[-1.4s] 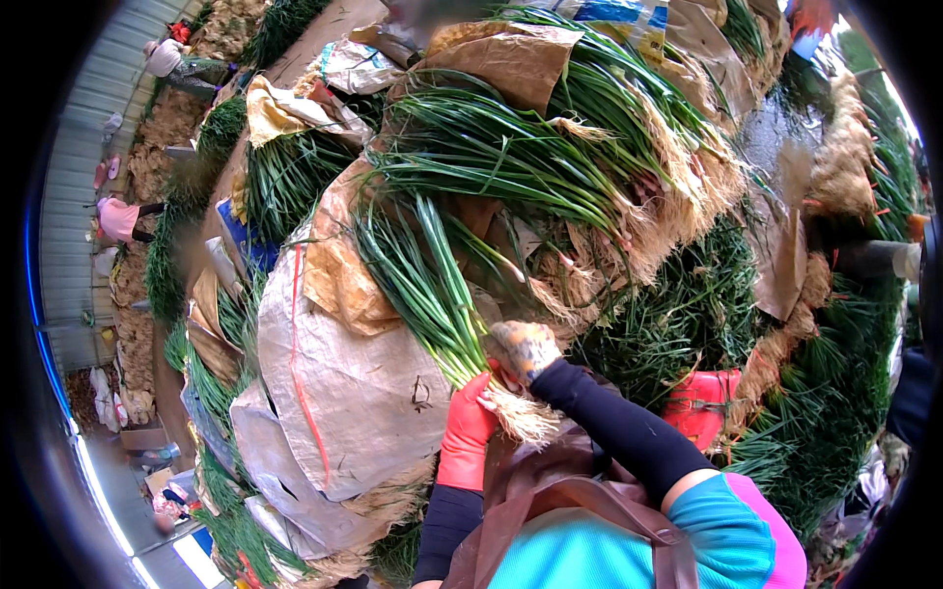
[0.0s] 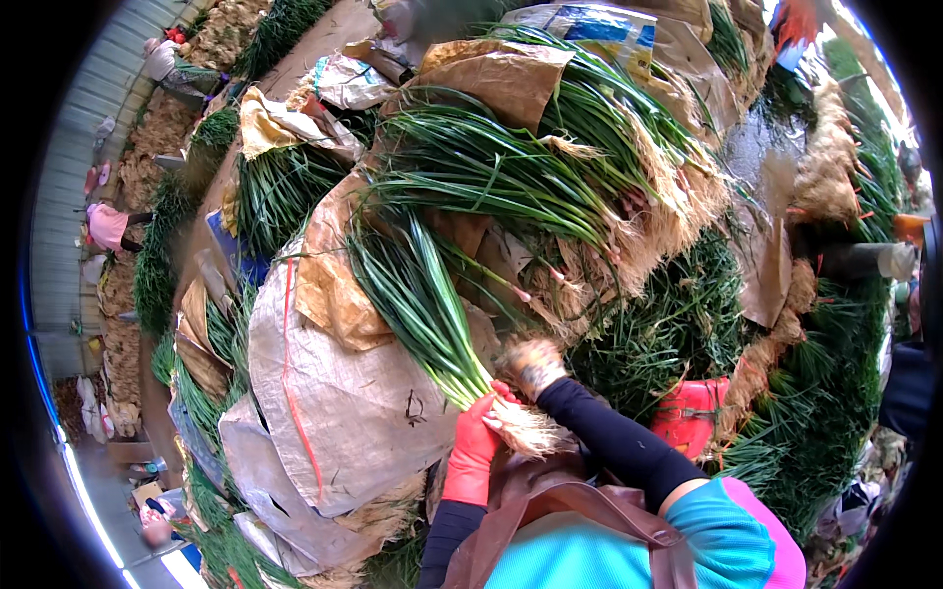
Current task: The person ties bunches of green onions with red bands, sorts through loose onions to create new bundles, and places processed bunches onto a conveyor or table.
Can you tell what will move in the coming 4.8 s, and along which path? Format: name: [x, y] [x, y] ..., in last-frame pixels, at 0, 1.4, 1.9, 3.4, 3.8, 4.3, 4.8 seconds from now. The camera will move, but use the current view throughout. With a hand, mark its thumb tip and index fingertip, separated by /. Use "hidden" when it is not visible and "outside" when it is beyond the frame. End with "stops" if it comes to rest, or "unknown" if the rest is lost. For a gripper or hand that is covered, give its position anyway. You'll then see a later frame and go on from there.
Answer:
large bunch of green onions: [439, 336] [415, 361] [409, 354] [442, 331] [454, 313] [477, 317] [483, 315]
left hand: [487, 398]/[494, 386] [440, 441]/[448, 428] [458, 421]/[462, 383] [508, 376]/[516, 361] [505, 376]/[521, 352] [536, 368]/[546, 356] [530, 363]/[540, 343]
right hand: [516, 359]/[526, 358] [493, 359]/[496, 348] [590, 392]/[586, 385] [549, 355]/[549, 340] [595, 275]/[604, 284] [542, 310]/[528, 315] [545, 339]/[540, 336]

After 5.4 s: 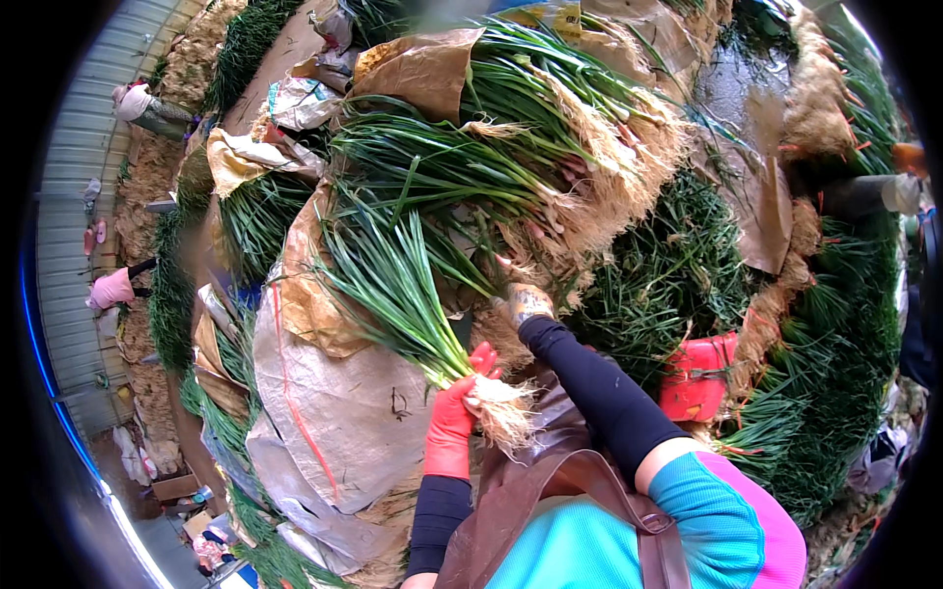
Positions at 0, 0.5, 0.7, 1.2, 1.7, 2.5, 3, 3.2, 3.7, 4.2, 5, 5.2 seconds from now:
large bunch of green onions: [415, 321] [417, 314] [411, 321] [400, 321] [399, 328] [389, 345] [410, 334] [402, 345] [389, 338] [406, 337] [399, 328] [420, 322]
left hand: [474, 380]/[478, 361] [469, 372]/[476, 352] [450, 385]/[456, 346] [440, 384]/[449, 362] [442, 404]/[453, 377] [431, 422]/[437, 383] [459, 406]/[471, 386] [445, 421]/[455, 397] [443, 396]/[454, 363] [458, 403]/[473, 382] [459, 384]/[471, 355] [478, 376]/[492, 352]
right hand: [491, 304]/[508, 301] [546, 346]/[555, 343] [513, 309]/[521, 304] [451, 344]/[458, 350] [420, 303]/[423, 309] [500, 340]/[507, 338] [454, 349]/[465, 342] [514, 346]/[523, 342] [484, 318]/[502, 321] [464, 346]/[472, 340] [546, 289]/[554, 283] [531, 343]/[533, 327]

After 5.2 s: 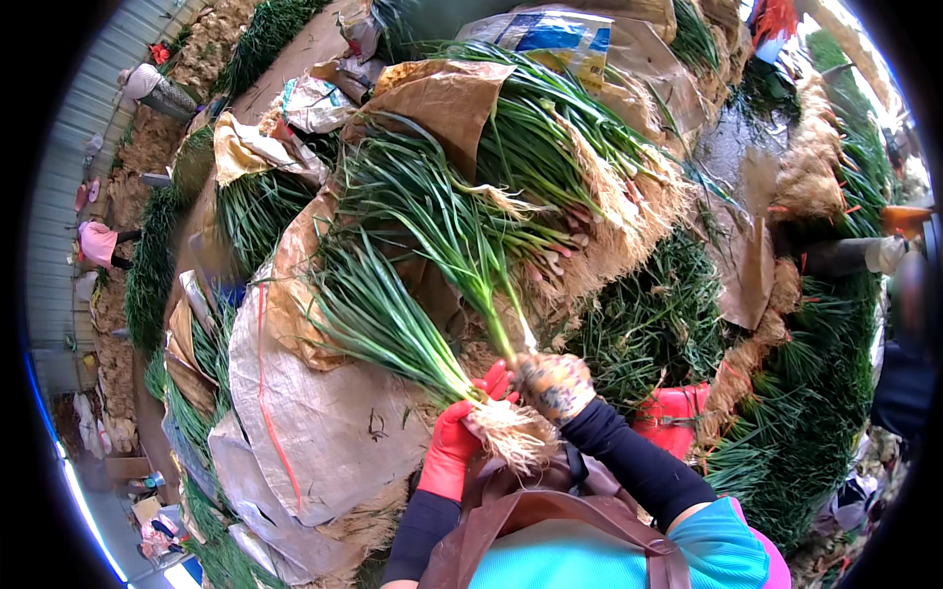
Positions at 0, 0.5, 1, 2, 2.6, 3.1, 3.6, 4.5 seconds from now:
large bunch of green onions: [415, 346] [409, 354] [411, 358] [406, 346] [410, 368] [372, 353] [400, 342] [415, 342]
left hand: [468, 405]/[483, 384] [458, 409]/[483, 390] [456, 410]/[475, 386] [457, 414]/[463, 383] [450, 431]/[458, 409] [402, 431]/[407, 391] [443, 396]/[458, 360] [473, 399]/[489, 374]
right hand: [521, 379]/[525, 364] [503, 411]/[505, 404] [588, 410]/[596, 406] [475, 295]/[482, 288] [470, 379]/[470, 382] [517, 298]/[529, 281] [517, 364]/[519, 359] [507, 379]/[513, 366]

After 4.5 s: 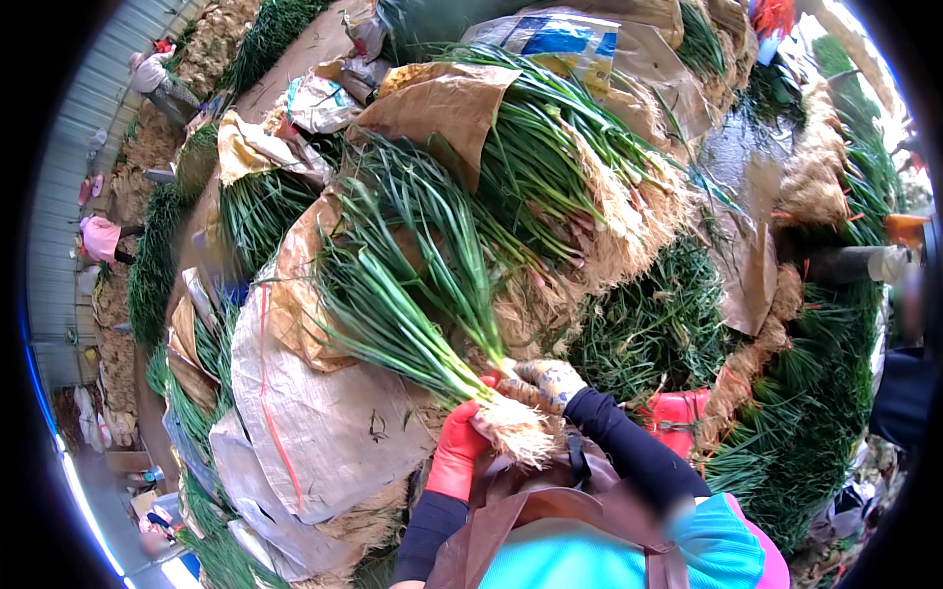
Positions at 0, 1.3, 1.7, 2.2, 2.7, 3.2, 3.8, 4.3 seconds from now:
large bunch of green onions: [418, 346] [392, 364] [400, 363] [417, 370] [374, 385] [432, 353] [423, 367] [433, 365]
left hand: [474, 403]/[491, 379] [430, 440]/[443, 406] [433, 446]/[442, 414] [457, 463]/[472, 433] [427, 468]/[442, 416] [463, 420]/[492, 391] [457, 435]/[480, 405] [455, 434]/[475, 392]
right hand: [509, 385]/[515, 372] [474, 379]/[484, 371] [532, 283]/[542, 263] [474, 370]/[480, 353] [522, 320]/[538, 303] [515, 384]/[519, 377] [487, 332]/[481, 338] [477, 335]/[468, 345]

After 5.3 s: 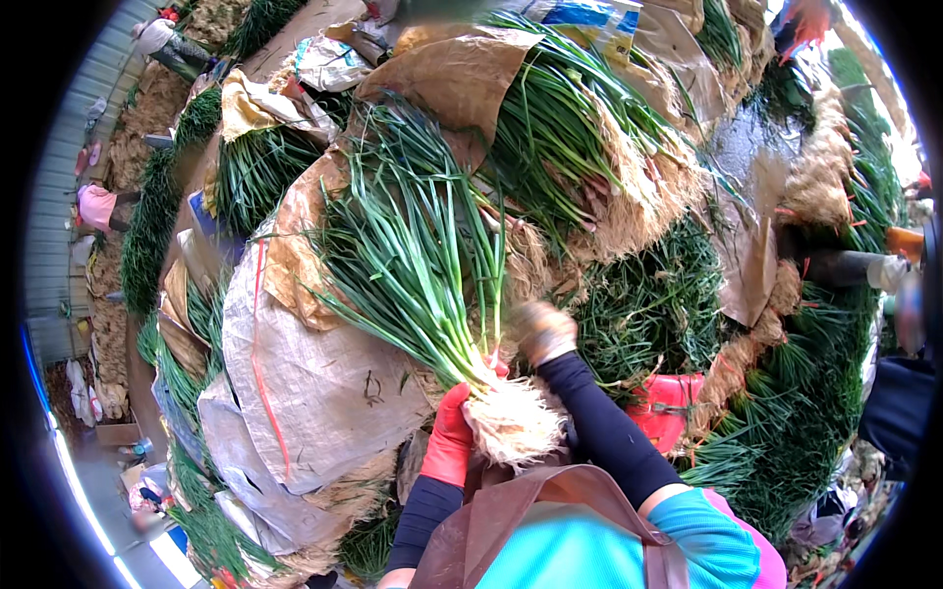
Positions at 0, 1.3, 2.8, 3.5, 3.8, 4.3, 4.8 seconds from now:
large bunch of green onions: [439, 321] [415, 293] [402, 298] [209, 415] [268, 417] [223, 471] [256, 446]
left hand: [464, 388]/[489, 363] [436, 385]/[473, 340] [499, 330]/[532, 313] [263, 415]/[260, 393] [304, 409]/[306, 392] [291, 509]/[284, 468] [292, 443]/[292, 424]
right hand: [528, 320]/[527, 318] [612, 212]/[623, 215] [505, 380]/[503, 340] [411, 450]/[381, 433] [419, 438]/[402, 421] [249, 442]/[255, 426] [577, 356]/[582, 349]

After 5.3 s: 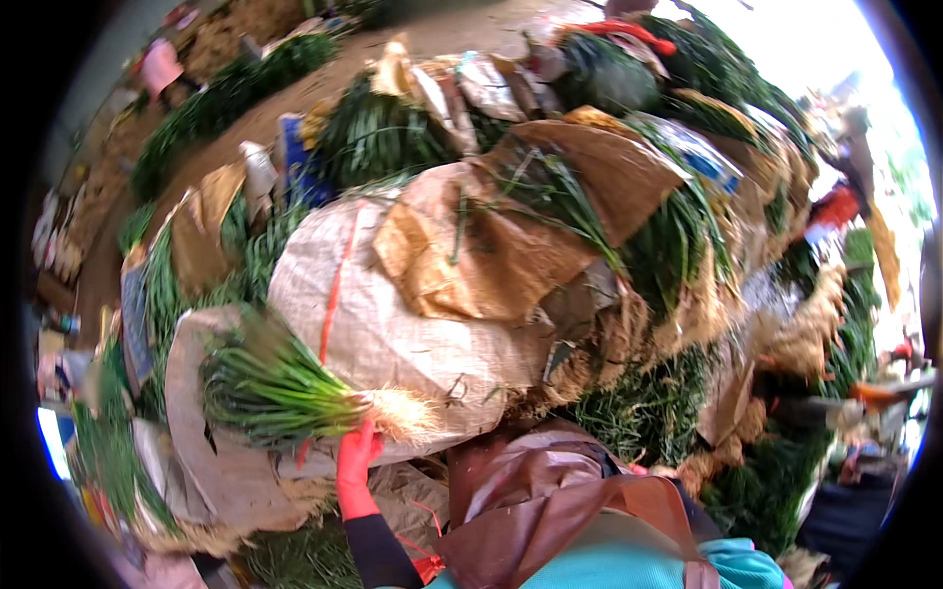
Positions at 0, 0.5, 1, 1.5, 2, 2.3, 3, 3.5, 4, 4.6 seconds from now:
large bunch of green onions: [309, 401] [330, 395] stops
small bunch of green onions: [584, 224] [586, 233] [597, 267] [573, 282] [577, 295] [570, 287] [571, 281] [574, 276] [506, 328] [530, 302]
brown woven sack: [508, 228] [508, 228] [508, 228] [508, 228] [508, 228] [508, 228] [508, 228] [508, 228] [533, 205] [746, 334]
left hand: [365, 426]/[376, 433] [522, 413]/[525, 413] [608, 352]/[610, 352] [599, 336]/[606, 333] [596, 342]/[593, 337] [596, 336]/[599, 335] [595, 335]/[600, 342] [584, 338]/[588, 332] [523, 391]/[518, 375] [531, 354]/[526, 340]
right hand: [640, 482]/[645, 480] [622, 298]/[631, 300] [622, 335]/[633, 332] [615, 325]/[619, 329] [617, 341]/[611, 347] [631, 329]/[633, 330] [597, 325]/[597, 326] [628, 271]/[625, 269] [664, 172]/[660, 168] [853, 416]/[850, 414]

